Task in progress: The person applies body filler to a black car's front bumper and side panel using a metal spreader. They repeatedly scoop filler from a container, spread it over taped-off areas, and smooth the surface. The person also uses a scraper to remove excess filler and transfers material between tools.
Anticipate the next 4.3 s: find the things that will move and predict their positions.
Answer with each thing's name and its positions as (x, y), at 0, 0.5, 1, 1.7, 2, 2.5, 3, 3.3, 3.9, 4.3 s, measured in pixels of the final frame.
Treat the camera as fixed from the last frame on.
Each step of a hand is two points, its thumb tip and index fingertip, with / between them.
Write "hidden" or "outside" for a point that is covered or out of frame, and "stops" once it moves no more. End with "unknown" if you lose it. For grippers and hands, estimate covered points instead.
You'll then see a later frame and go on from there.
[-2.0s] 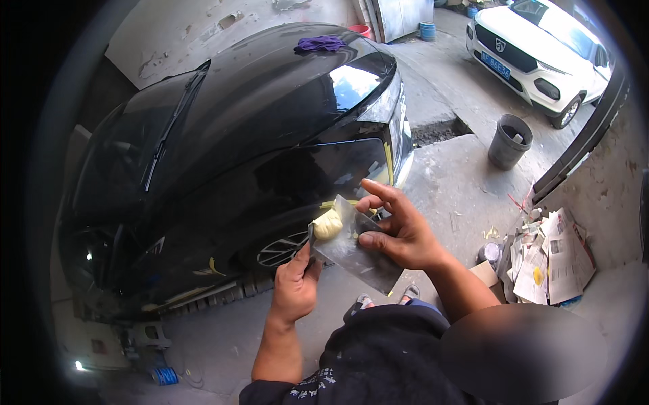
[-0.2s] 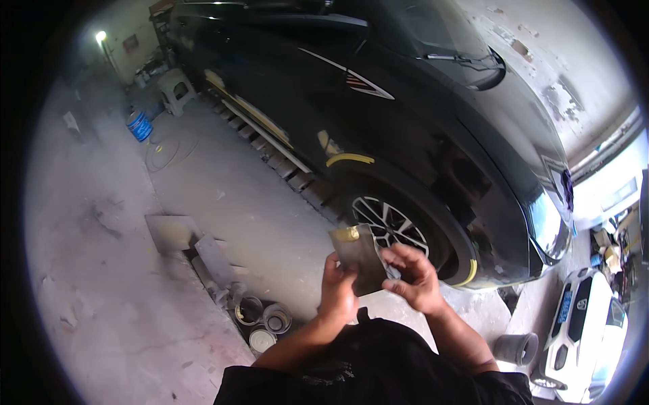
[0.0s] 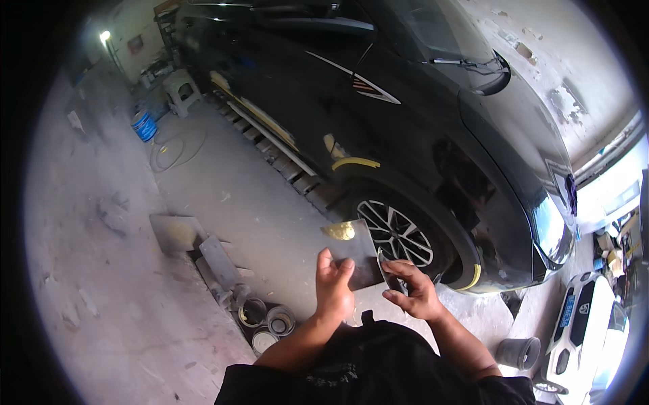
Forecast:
wide rectangular metal putty scraper: (353, 255) (345, 243) (314, 202) (233, 189) (214, 163) (226, 131) (275, 116) (304, 134) (325, 145) (328, 144)
thin rectangular metal filler spreader: (390, 273) (391, 227) (378, 206) (312, 161) (286, 152) (285, 141) (299, 154) (302, 176) (287, 190) (287, 185)
left hand: (353, 262)/(343, 245) (343, 252)/(334, 235) (320, 216)/(305, 202) (228, 194)/(225, 182) (206, 161)/(209, 158) (221, 119)/(219, 129) (280, 106)/(276, 108) (311, 131)/(312, 130) (330, 144)/(335, 142) (334, 144)/(337, 143)
right hand: (387, 296)/(390, 266) (395, 260)/(389, 234) (384, 227)/(376, 200) (319, 157)/(311, 145) (292, 148)/(290, 137) (291, 137)/(291, 129) (305, 151)/(313, 150) (306, 177)/(314, 182) (288, 193)/(295, 197) (288, 188)/(295, 193)

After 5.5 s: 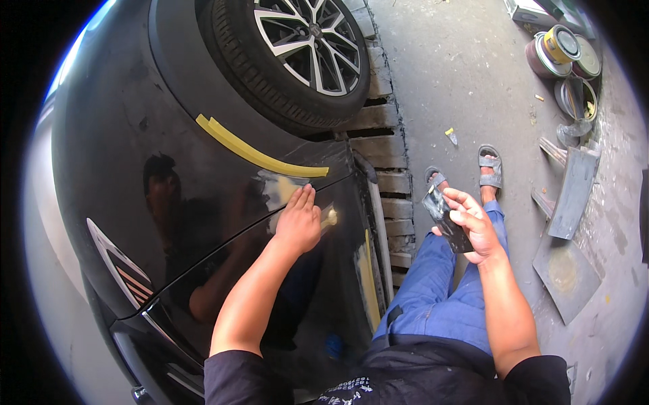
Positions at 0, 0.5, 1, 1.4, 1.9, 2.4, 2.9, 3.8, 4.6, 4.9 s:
wide rectangular metal putty scraper: (326, 222) (303, 216) (320, 237) (360, 292) (386, 285) (432, 288) (435, 286) (438, 283) stops
thin rectangular metal filler spreader: (447, 220) (450, 216) (482, 223) (530, 218) (484, 220) (420, 220) (357, 205) (346, 218) (358, 228) (371, 237)
left hand: (315, 212)/(310, 203) (292, 208)/(285, 207) (316, 224)/(314, 219) (348, 281)/(351, 287) (375, 279)/(380, 280) (426, 283)/(428, 288) (431, 296)/(431, 293) (435, 297)/(434, 291) (438, 300)/(437, 295) (437, 295)/(435, 290)
right hand: (454, 213)/(445, 192) (459, 209)/(449, 186) (492, 217)/(480, 192) (543, 210)/(524, 174) (488, 211)/(477, 188) (426, 213)/(414, 209) (360, 220)/(363, 191) (345, 234)/(352, 203) (360, 242)/(366, 217) (367, 227)/(363, 221)

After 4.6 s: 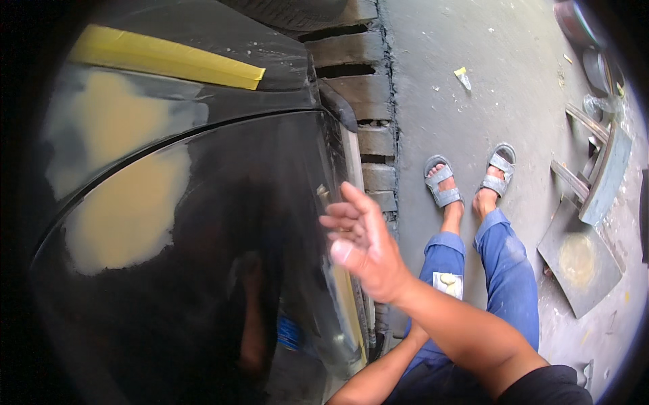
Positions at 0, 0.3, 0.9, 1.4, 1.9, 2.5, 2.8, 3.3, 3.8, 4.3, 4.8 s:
wide rectangular metal putty scraper: (447, 288) (446, 282) (443, 271) (441, 276) (440, 272) (442, 273) (443, 263) (445, 260) (444, 263) stops
thin rectangular metal filler spreader: (329, 211) (356, 228) (328, 213) (304, 182) (304, 177) (293, 164) (305, 163) (299, 148) (288, 139) (283, 139) (309, 191)
left hand: (446, 306)/(442, 297) (447, 303)/(442, 294) (440, 299)/(436, 294) (426, 278)/(426, 280) (427, 277)/(425, 278) (430, 275)/(429, 278) (433, 278)/(433, 280) stops
right hand: (336, 245)/(344, 187) (349, 210)/(337, 194) (323, 194)/(320, 185) (309, 194)/(311, 181) (311, 189)/(310, 176) (299, 178)/(298, 165) (312, 171)/(310, 158) (306, 157)/(304, 147) (297, 150)/(296, 143) (291, 154)/(290, 143) (317, 187)/(311, 181)

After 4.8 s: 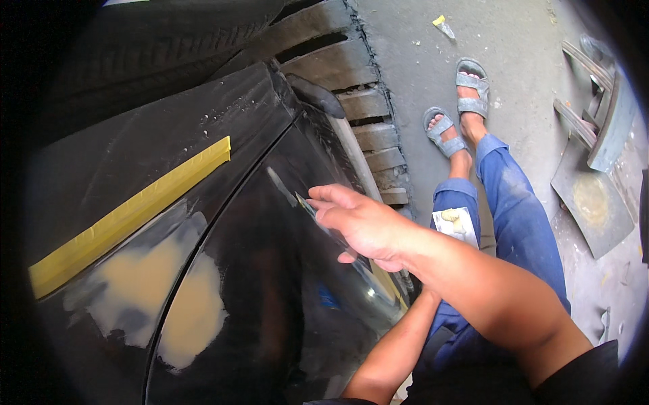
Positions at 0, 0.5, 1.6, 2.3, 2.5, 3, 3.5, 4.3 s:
wide rectangular metal putty scraper: (455, 228) (457, 231) (458, 232) (459, 218) (456, 228) (454, 219) (451, 232) (511, 311)
thin rectangular metal filler spreader: (312, 213) hidden (294, 193) (306, 201) (282, 183) (275, 183) (513, 207) (547, 318)
left hand: (448, 242)/(449, 240) (446, 240)/(445, 240) (446, 243)/(447, 241) (456, 248)/(453, 238) (459, 255)/(455, 242) (453, 247)/(454, 237) (435, 235)/(436, 223) (495, 319)/(496, 300)

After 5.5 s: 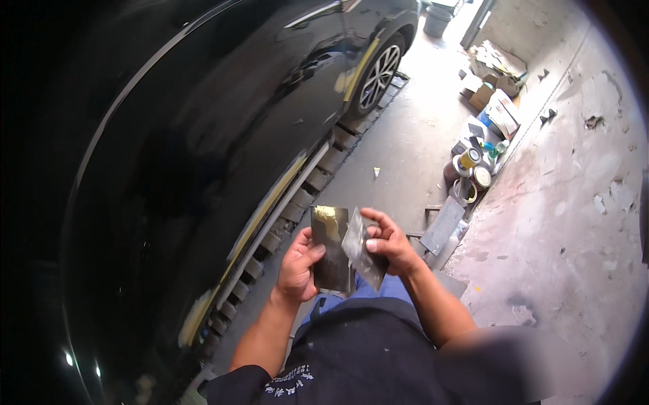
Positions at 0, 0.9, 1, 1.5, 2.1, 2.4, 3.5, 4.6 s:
wide rectangular metal putty scraper: (331, 249) (268, 321) (269, 323) (287, 334) (300, 337) (284, 337) (367, 243) (446, 156)
thin rectangular metal filler spreader: (365, 249) (302, 300) (301, 299) (305, 303) (313, 311) (324, 293) (396, 222) (459, 151)
left hand: (321, 245)/(324, 227) (278, 324)/(263, 305) (279, 324)/(264, 306) (291, 335)/(279, 318) (304, 341)/(289, 323) (282, 342)/(270, 324) (363, 232)/(376, 223) (448, 146)/(446, 150)
right hand: (370, 245)/(362, 212) (308, 294)/(287, 252) (308, 296)/(287, 253) (312, 299)/(287, 256) (320, 306)/(293, 267) (331, 289)/(309, 250) (399, 216)/(412, 173) (522, 182)/(525, 183)

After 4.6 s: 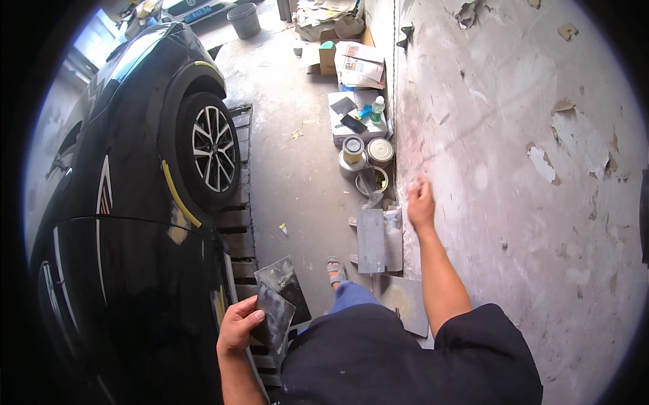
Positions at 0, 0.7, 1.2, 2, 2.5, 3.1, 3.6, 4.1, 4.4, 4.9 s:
wide rectangular metal putty scraper: (272, 320) (245, 346) (240, 399) outside outside outside outside outside outside outside
thin rectangular metal filler spreader: (285, 287) (287, 295) (296, 392) outside outside outside outside outside outside outside
left hand: (263, 314)/(272, 299) (238, 348)/(236, 339) (238, 403)/(224, 392) outside outside outside outside outside outside outside
right hand: (409, 186)/(416, 177) (283, 281)/(286, 240) (287, 389)/(267, 357) outside/(266, 391) outside outside outside outside outside outside

